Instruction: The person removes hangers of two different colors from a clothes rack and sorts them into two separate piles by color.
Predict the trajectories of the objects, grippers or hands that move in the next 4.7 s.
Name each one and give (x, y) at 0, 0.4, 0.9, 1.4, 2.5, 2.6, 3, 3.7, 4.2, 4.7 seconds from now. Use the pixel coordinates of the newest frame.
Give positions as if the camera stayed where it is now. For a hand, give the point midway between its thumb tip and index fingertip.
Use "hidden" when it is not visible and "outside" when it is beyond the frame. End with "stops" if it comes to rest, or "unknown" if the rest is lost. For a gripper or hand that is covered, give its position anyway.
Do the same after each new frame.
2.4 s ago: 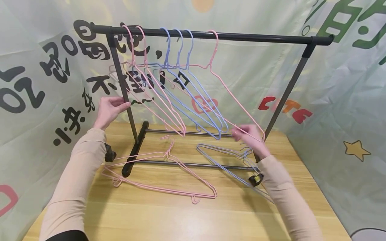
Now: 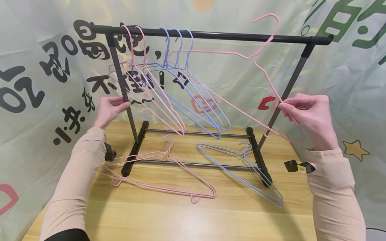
pink wire hanger: (244, 83) (245, 97) (231, 124) (222, 144) (174, 159) (172, 160) (167, 165) (165, 170) stops
right hand: (284, 106) (284, 118) (263, 137) (246, 149) (205, 163) (202, 164) (196, 167) stops

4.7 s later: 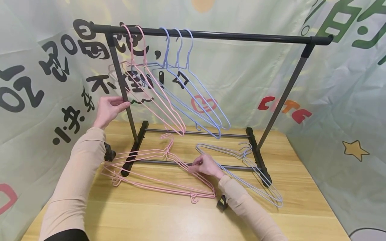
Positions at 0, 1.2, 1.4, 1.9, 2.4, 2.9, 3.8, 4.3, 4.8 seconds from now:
blue wire hanger: (191, 89) (190, 89) (189, 89) (194, 83) (204, 80) (221, 87) (236, 112) (240, 134) (240, 153)
right hand: (194, 169) (209, 96) (209, 97) (215, 91) (227, 90) (245, 98) (260, 123) (263, 143) (261, 158)

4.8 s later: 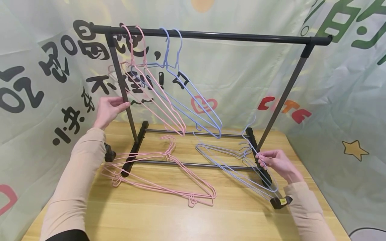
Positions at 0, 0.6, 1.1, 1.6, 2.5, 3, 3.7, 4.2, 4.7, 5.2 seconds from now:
blue wire hanger: (240, 153) (240, 161) (239, 165) (238, 167) stops
blue wire hanger: (182, 90) (182, 90) (182, 90) (182, 90) (182, 90) (182, 89) (182, 88) (185, 83) (194, 81) (203, 89)
right hand: (261, 158) (261, 166) (260, 169) (260, 170) (244, 113) (202, 100) (203, 99) (208, 96) (216, 97) (228, 106)

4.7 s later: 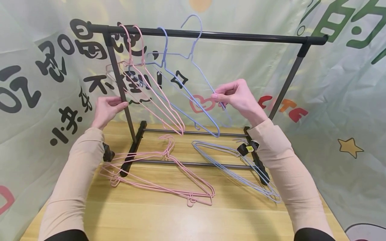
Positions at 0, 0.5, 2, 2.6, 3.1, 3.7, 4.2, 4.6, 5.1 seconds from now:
blue wire hanger: (192, 80) (201, 89) (220, 131) (227, 145) (232, 157) (233, 165) stops
right hand: (214, 97) (226, 105) (243, 140) (250, 152) (255, 163) (256, 169) (258, 171) (258, 168) (249, 136)

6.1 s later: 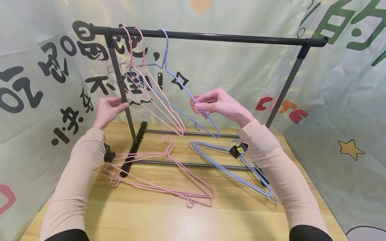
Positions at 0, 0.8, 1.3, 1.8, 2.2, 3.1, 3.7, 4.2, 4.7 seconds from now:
blue wire hanger: (173, 93) (172, 93) (174, 92) (178, 87) (184, 89) (199, 109) (214, 129) (220, 140) (225, 150)
right hand: (198, 106) (197, 106) (199, 104) (205, 101) (212, 105) (230, 125) (243, 141) (250, 151) (254, 159)

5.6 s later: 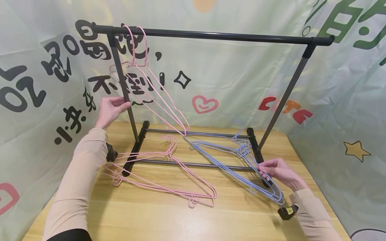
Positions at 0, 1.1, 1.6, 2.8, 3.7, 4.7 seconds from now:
right hand: (262, 170) (264, 176) (264, 177) (246, 140) (177, 102) (173, 102)

